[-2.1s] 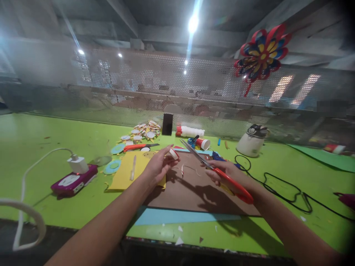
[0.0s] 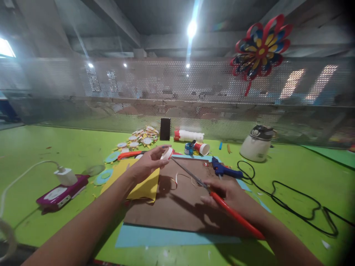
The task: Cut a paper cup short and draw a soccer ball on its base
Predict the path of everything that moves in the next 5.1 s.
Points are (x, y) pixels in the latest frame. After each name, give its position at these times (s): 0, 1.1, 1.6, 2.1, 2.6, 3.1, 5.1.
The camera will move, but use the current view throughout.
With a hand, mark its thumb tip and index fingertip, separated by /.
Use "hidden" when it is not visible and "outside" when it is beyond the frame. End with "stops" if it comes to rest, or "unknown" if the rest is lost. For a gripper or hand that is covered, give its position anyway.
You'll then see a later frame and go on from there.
white paper cup base with red rim: (167, 154) (169, 164) (157, 187) (153, 198) (166, 181) (178, 171) (171, 164)
scissors with red and yellow handles: (211, 192) hidden (204, 183) (203, 198) (203, 198) (203, 198) (206, 184)
left hand: (170, 161)/(172, 147) (170, 163)/(172, 166) (146, 181)/(169, 185) (147, 190)/(171, 198) (159, 175)/(178, 183) (176, 167)/(179, 165) (178, 172)/(174, 156)

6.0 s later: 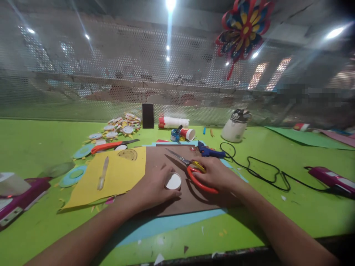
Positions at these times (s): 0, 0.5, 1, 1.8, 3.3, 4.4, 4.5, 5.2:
white paper cup base with red rim: (173, 182) (172, 188) (174, 188) (177, 189) hidden (179, 186) stops
scissors with red and yellow handles: (191, 166) (163, 150) (161, 153) stops
translucent white pen: (103, 173) (103, 173) (103, 173) (103, 173) (94, 185) (205, 159) (193, 157) (196, 232)
left hand: (179, 192)/(175, 176) (175, 196)/(180, 179) (177, 197)/(177, 180) (182, 200)/(180, 177) (176, 165)/(172, 156) (179, 181)/(179, 170) (173, 167)/(174, 166) (151, 223)/(158, 195)
right hand: (194, 171)/(190, 164) (165, 153)/(167, 148) (182, 144)/(184, 140) (224, 138)/(224, 137) (100, 177)/(101, 176) (201, 159)/(199, 160) (201, 163)/(195, 160) (206, 222)/(208, 222)

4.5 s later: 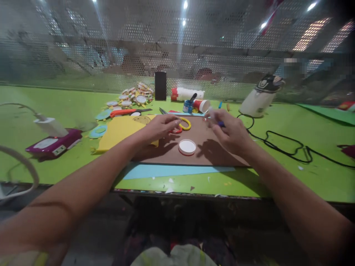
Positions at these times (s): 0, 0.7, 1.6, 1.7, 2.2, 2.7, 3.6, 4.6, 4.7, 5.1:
translucent white pen: (208, 113) (202, 176) (206, 148) (206, 148) (205, 150) (203, 152) (215, 138) (210, 138) (210, 138) (197, 144)
small red paper hexagon: hidden hidden hidden hidden (173, 171) hidden hidden (185, 143) stops
brown craft sheet: (191, 140) (191, 140) (193, 130) (194, 130) (195, 130) (196, 130) (191, 137) stops
light blue craft sheet: (177, 171) (177, 171) (176, 144) (176, 144) (175, 144) (176, 149) (178, 170) stops
left hand: (185, 125)/(186, 127) (164, 166)/(170, 149) (166, 160)/(164, 163) (170, 165)/(167, 167) (172, 181)/(174, 176) (169, 172)/(171, 179) (184, 133)/(188, 136) (184, 140)/(183, 138) (187, 144)/(186, 136) (191, 150)/(191, 125)
right hand: (215, 122)/(209, 120) (213, 173)/(215, 173) (216, 147)/(214, 151) (216, 147)/(214, 151) (215, 149)/(213, 153) (215, 151)/(214, 155) (213, 143)/(212, 145) (207, 140)/(208, 145) (208, 139)/(210, 145) (200, 145)/(190, 143)

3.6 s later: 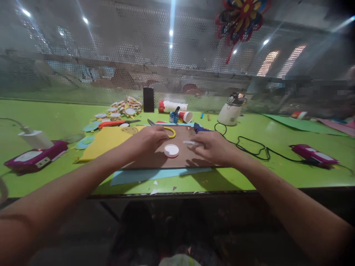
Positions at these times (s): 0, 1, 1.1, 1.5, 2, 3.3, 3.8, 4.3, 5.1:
white paper cup base with red rim: (171, 151) (171, 151) (171, 151) (170, 147) (163, 150) (170, 149) stops
translucent white pen: (192, 143) (190, 145) (190, 145) (178, 150) (168, 151) (174, 147) (175, 150) (177, 149) (178, 144)
left hand: (167, 140)/(170, 143) (167, 147)/(167, 146) (170, 150)/(169, 144) (174, 156)/(174, 134) (173, 158)/(173, 133) (175, 156)/(171, 147) (176, 156)/(171, 147) (175, 157)/(172, 145) (175, 156)/(171, 148)
right hand: (191, 148)/(191, 150) (187, 146)/(189, 151) (188, 145)/(190, 150) (181, 151)/(173, 150) (170, 153)/(168, 153) (176, 151)/(176, 153) (178, 151)/(173, 153) stops

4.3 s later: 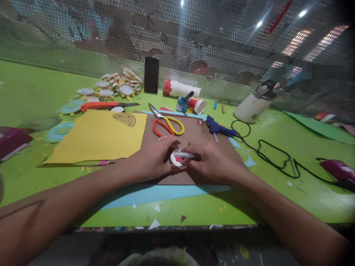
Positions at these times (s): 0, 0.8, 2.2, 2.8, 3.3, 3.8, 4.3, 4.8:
translucent white pen: (187, 155) (190, 150) (226, 138) (211, 155) (208, 156) stops
left hand: (185, 168)/(180, 149) (185, 167)/(179, 152) (181, 169)/(176, 156) (181, 168)/(175, 164) unknown
right hand: (187, 160)/(179, 160) (189, 160)/(180, 158) (209, 128)/(201, 133) (194, 150)/(185, 143) (192, 152)/(183, 146) stops

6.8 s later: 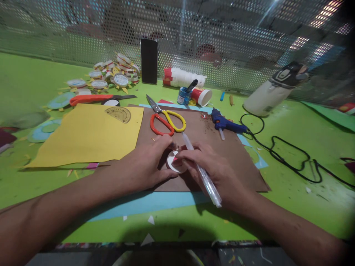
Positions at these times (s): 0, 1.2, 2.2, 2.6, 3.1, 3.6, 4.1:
translucent white pen: (201, 170) (208, 160) (199, 164) (209, 159) (210, 160) stops
right hand: (187, 165)/(176, 161) (192, 156)/(184, 150) (186, 164)/(177, 161) (194, 154)/(186, 148) (194, 155)/(188, 152) (194, 156)/(187, 156) (195, 156)/(187, 155)

